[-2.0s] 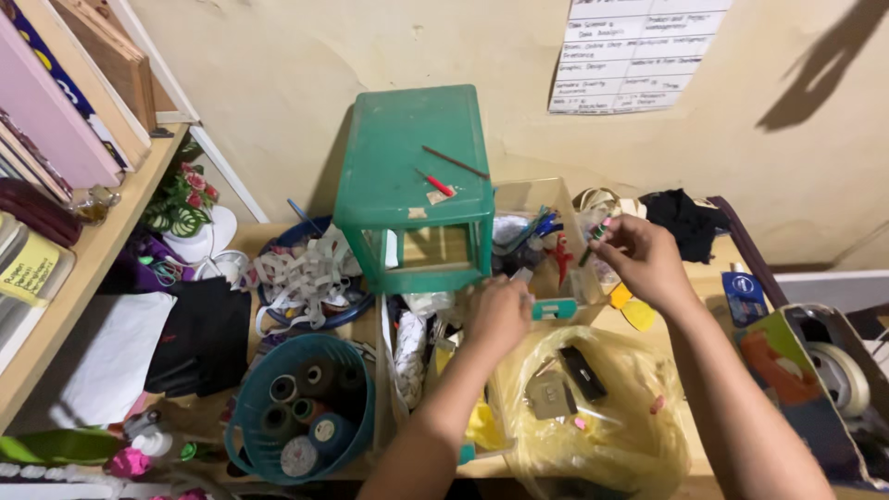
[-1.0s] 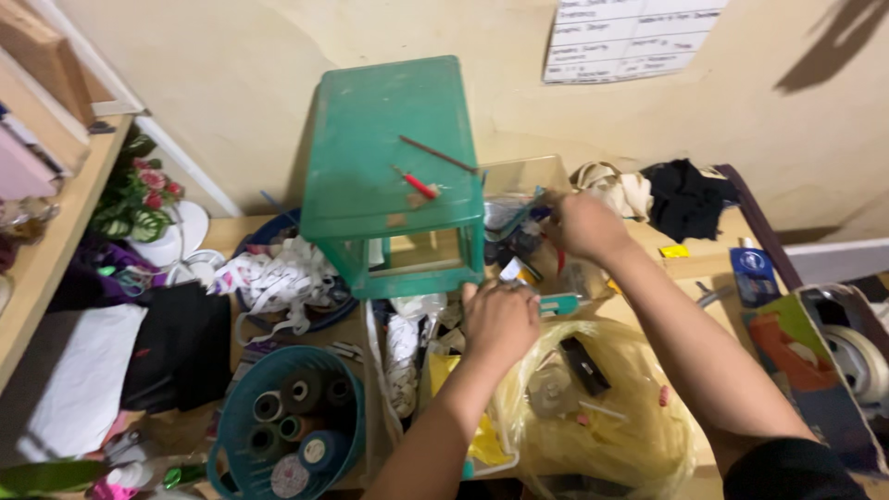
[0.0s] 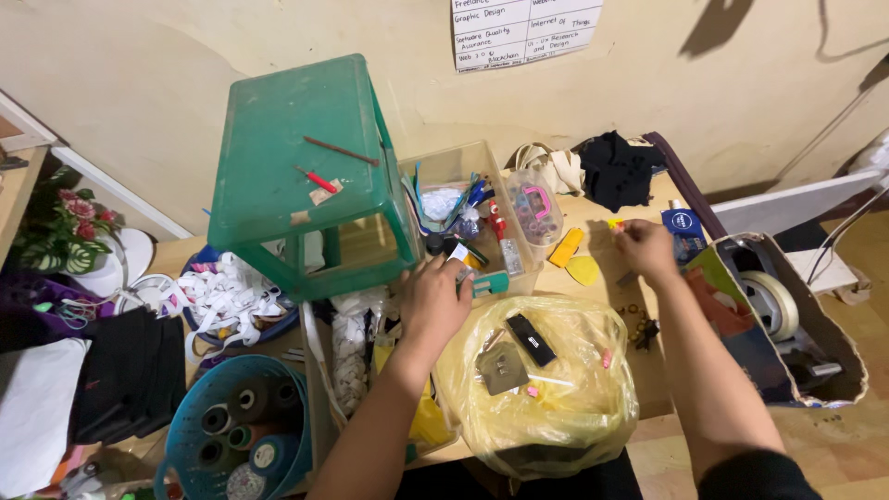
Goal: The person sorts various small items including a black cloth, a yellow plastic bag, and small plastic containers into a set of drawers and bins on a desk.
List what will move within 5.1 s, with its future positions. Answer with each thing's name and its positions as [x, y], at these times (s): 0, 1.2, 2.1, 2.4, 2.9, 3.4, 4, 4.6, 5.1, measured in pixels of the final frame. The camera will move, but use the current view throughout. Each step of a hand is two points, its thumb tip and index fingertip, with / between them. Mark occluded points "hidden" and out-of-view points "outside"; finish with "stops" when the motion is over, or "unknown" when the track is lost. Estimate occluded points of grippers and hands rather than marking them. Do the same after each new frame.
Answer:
small bright yellow tag: [615, 224] [494, 345] stops
small metal ring piece: [632, 308] [632, 308] [541, 303] [544, 305] [538, 309] [654, 287] hidden hidden hidden
yellow and black beaded bracelet: [643, 333] [643, 333] [643, 333] [643, 333] [643, 333] [643, 333] [637, 320] [685, 316] [676, 322]
left hand: [468, 279]/[463, 270] [475, 277]/[466, 270] [524, 304]/[532, 297] [523, 305]/[531, 297] [536, 322]/[535, 306] [498, 294]/[483, 309] [519, 309]/[520, 278] [524, 313]/[526, 287] [527, 315]/[528, 292]
right hand: [616, 234]/[617, 234] [633, 258]/[632, 252] [539, 319]/[543, 301] [536, 322]/[541, 297] [553, 313]/[549, 306] [662, 297]/[664, 285] [652, 345]/[649, 322] [703, 311]/[702, 307] [648, 339]/[650, 327]

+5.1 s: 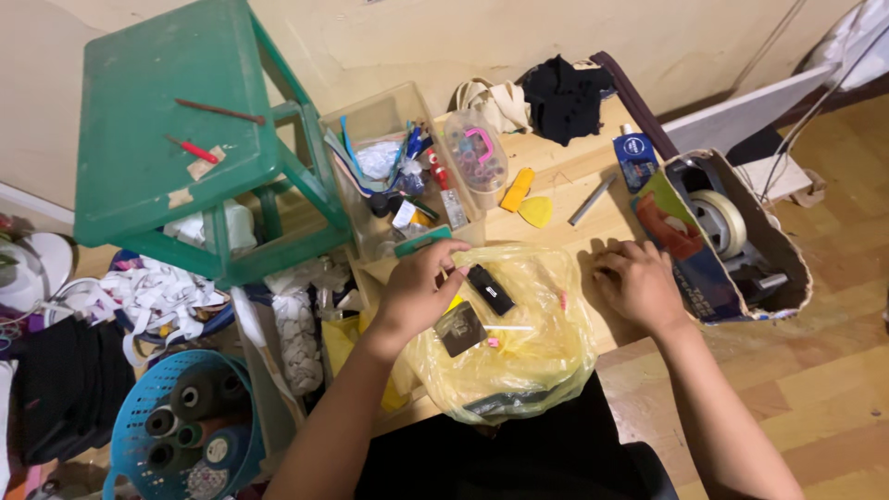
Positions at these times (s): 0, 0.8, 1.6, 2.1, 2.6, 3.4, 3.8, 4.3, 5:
yellow triangular tailor's chalk: [536, 211] [555, 190] [454, 337] [450, 318] [480, 290] [478, 314] [492, 344] [491, 338] [488, 328]
black cloth scrap: [565, 99] [565, 99] [565, 99] [565, 99] [565, 99] [605, 108] [511, 303] [506, 316] [537, 340]
left hand: [467, 271]/[466, 246] [463, 269]/[461, 250] [452, 277]/[457, 253] [471, 324]/[458, 291] [474, 293]/[480, 270] [456, 301]/[484, 282] [467, 318]/[493, 290] [436, 308]/[477, 285] [457, 306]/[478, 286]
right hand: [598, 275]/[599, 262] [559, 180]/[561, 188] [480, 269]/[480, 249] [476, 344]/[472, 324] [533, 224]/[523, 220] [622, 101]/[658, 74] [506, 342]/[477, 302] [494, 380]/[464, 338] [504, 349]/[511, 329]

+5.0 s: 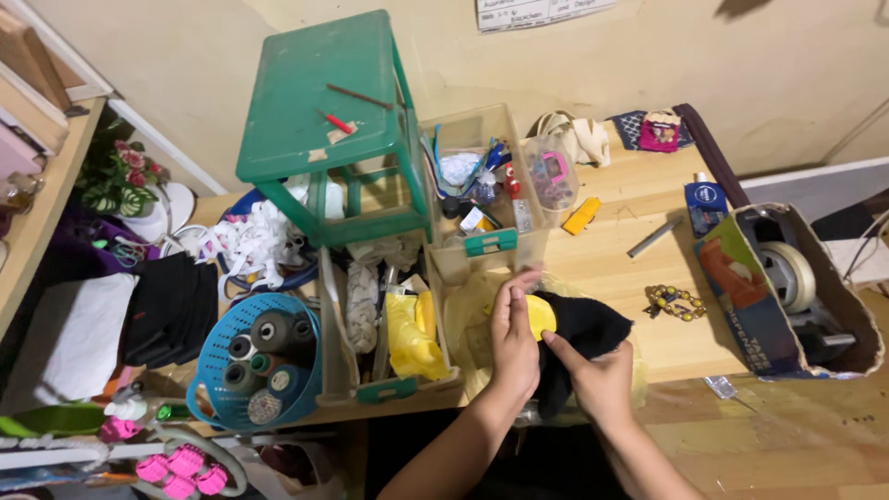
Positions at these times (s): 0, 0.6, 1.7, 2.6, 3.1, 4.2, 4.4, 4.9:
yellow triangular tailor's chalk: [539, 317] hidden [505, 294] [470, 224] hidden hidden hidden hidden
black cloth scrap: [583, 333] [548, 309] [587, 338] [621, 237] stops
left hand: [516, 288]/[538, 277] [491, 293]/[533, 270] [479, 272]/[519, 241] [466, 222]/[456, 190] [436, 229]/[434, 207] stops
right hand: [551, 337]/[559, 323] [522, 370]/[514, 320] [615, 301]/[619, 272] [485, 220]/[476, 207] [485, 201]/[489, 199] [503, 245]/[497, 237] [486, 238]/[494, 232] [497, 232]/[504, 231]

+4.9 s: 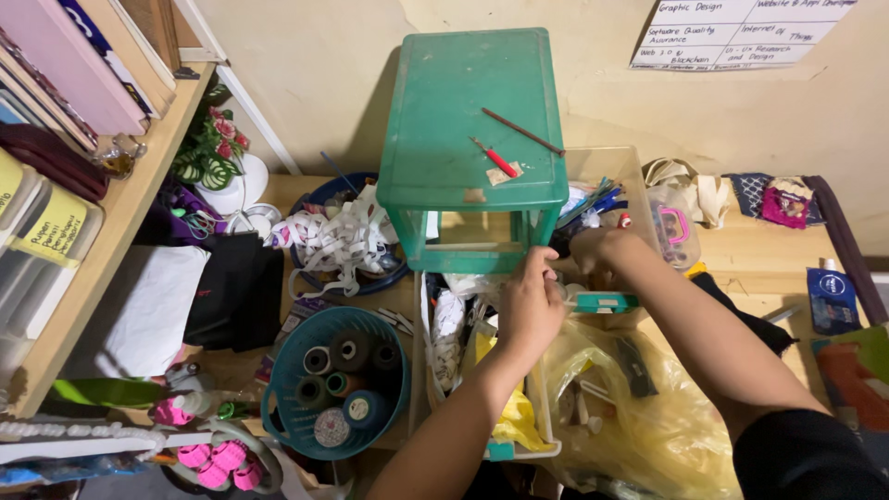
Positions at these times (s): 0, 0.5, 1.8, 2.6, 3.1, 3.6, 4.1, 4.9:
black cloth scrap: [743, 314] [743, 314] [758, 330] [724, 364] [801, 366] [697, 337] stops
orange chalk piece: [694, 268] [694, 268] [694, 268] [688, 271] [816, 243] [601, 255] hidden hidden
left hand: [547, 278]/[552, 255] [549, 280]/[555, 255] [748, 394]/[713, 349] [703, 356]/[692, 309] [768, 373]/[758, 310] [585, 284]/[584, 270] [583, 292]/[570, 278] [579, 288]/[567, 278]
right hand: [588, 275]/[595, 275] [568, 273]/[583, 269] [767, 362]/[773, 356] [704, 287]/[695, 267] [801, 249]/[808, 255] [621, 246]/[619, 215] [606, 278]/[608, 261] [613, 280]/[611, 272]

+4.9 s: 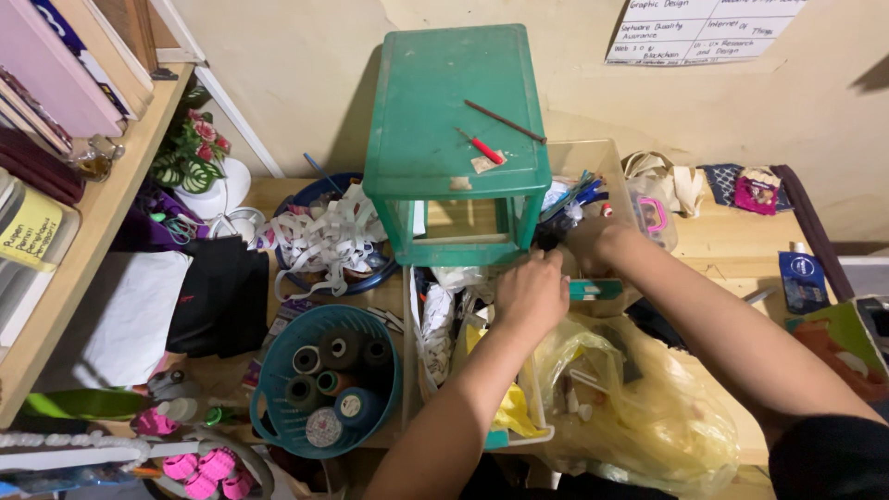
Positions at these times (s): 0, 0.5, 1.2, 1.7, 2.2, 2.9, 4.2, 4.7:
cream fabric strap bundle: [667, 182] [667, 182] [667, 182] [667, 182] [667, 182] [758, 124] [742, 160] [742, 160]
left hand: [565, 279]/[553, 270] [565, 277]/[551, 267] [566, 278]/[554, 268] [569, 277]/[558, 264] [566, 267]/[560, 249] [562, 264]/[553, 254] [575, 260]/[566, 249] [573, 271]/[560, 261]
right hand: [598, 271]/[596, 263] [564, 269]/[567, 266] [562, 272]/[566, 268] [583, 241]/[572, 227] [724, 234]/[722, 214] [773, 160]/[781, 149] [652, 206]/[657, 194] [706, 187]/[689, 172]

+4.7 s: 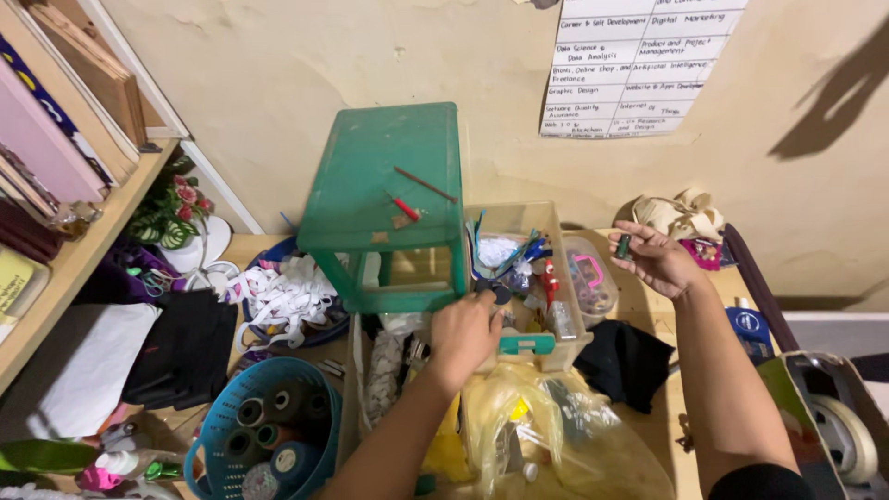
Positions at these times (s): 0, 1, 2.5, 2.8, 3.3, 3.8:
lime green comb: hidden hidden hidden hidden [576, 229] [651, 278]
left hand: [501, 315]/[490, 306] [488, 313]/[482, 310] [502, 304]/[501, 299] [501, 306]/[499, 301] [504, 314]/[498, 304] [526, 362]/[512, 341]
right hand: [634, 241]/[620, 227] [501, 294]/[503, 292] [557, 240]/[558, 246] [565, 255]/[568, 260] [588, 232]/[586, 236] [708, 304]/[706, 308]

